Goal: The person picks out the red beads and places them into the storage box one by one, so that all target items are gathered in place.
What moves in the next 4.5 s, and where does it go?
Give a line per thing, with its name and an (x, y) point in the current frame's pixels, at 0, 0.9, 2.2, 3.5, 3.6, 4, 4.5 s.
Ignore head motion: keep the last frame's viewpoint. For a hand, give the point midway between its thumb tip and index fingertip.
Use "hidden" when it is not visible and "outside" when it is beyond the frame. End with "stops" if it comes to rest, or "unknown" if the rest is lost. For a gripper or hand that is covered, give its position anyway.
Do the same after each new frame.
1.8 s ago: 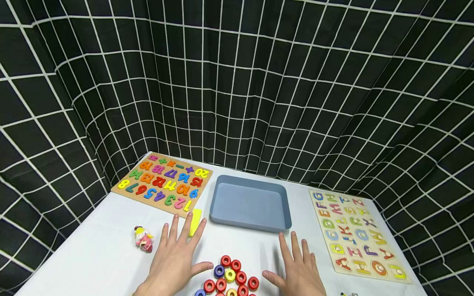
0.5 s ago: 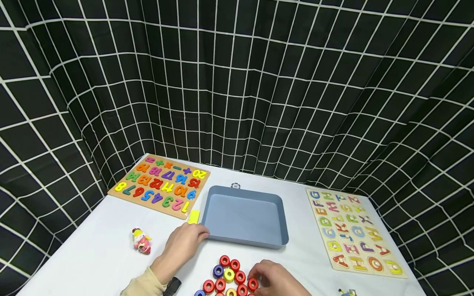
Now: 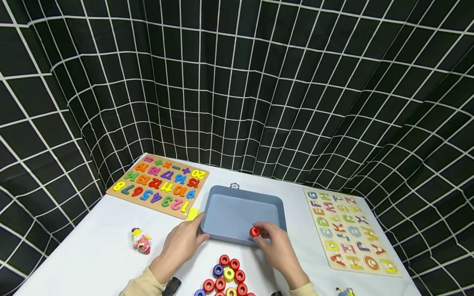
red bead: (255, 232) (245, 231) stops
red bead: (250, 294) (250, 294) (259, 232) (258, 239) stops
red bead: (240, 276) (240, 276) (240, 276) (238, 278) (239, 277) (262, 230) (264, 230)
right hand: (258, 234) (257, 259) (262, 232) (244, 281) (243, 280) (265, 233) (270, 227)

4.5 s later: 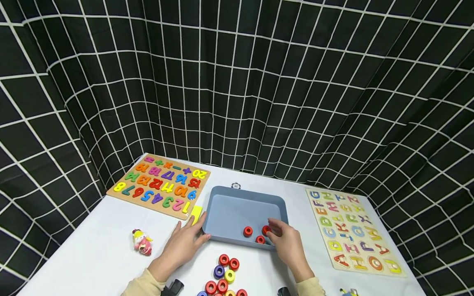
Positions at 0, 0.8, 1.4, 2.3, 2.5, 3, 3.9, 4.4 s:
red bead: (241, 294) (242, 295) (260, 228) (264, 212) stops
red bead: (234, 264) (234, 264) (234, 264) (234, 264) (234, 264) (237, 265) (254, 232) (254, 232)
right hand: (272, 227) (247, 294) (264, 230) (254, 234) (244, 258) (239, 267) (259, 224) (239, 253)

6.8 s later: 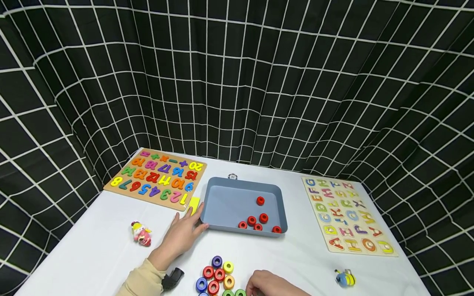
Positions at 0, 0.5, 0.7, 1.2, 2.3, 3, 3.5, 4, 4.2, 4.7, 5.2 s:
red bead: (219, 275) (219, 275) (219, 275) (219, 275) (218, 274) (233, 218) (226, 223) stops
red bead: (208, 272) (208, 272) (208, 272) (208, 272) (208, 272) (208, 272) (208, 272) (208, 272) (208, 272) (218, 239) (233, 217)
purple bead: (217, 261) (217, 261) (217, 261) (217, 261) (217, 261) (217, 261) (217, 261) (211, 259) (202, 251) stops
yellow bead: (228, 266) (228, 266) (228, 266) (228, 266) (222, 253) (224, 255) (224, 255) (219, 250) (214, 247) stops
right hand: outside (270, 234) (274, 223) (273, 226) (220, 277) (237, 219) (232, 229) (222, 274) (212, 272) (222, 242) (242, 212)

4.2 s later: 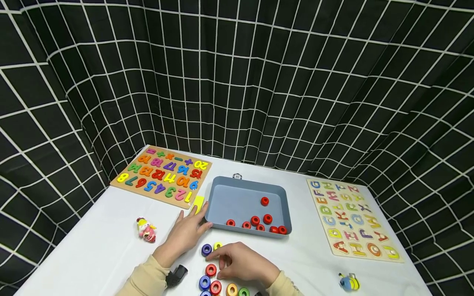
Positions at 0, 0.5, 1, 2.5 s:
red bead: (211, 270) (223, 238) (238, 217) (237, 214)
red bead: (216, 287) (216, 287) (216, 287) (228, 239)
right hand: (216, 271) (226, 241) (246, 212) (227, 247)

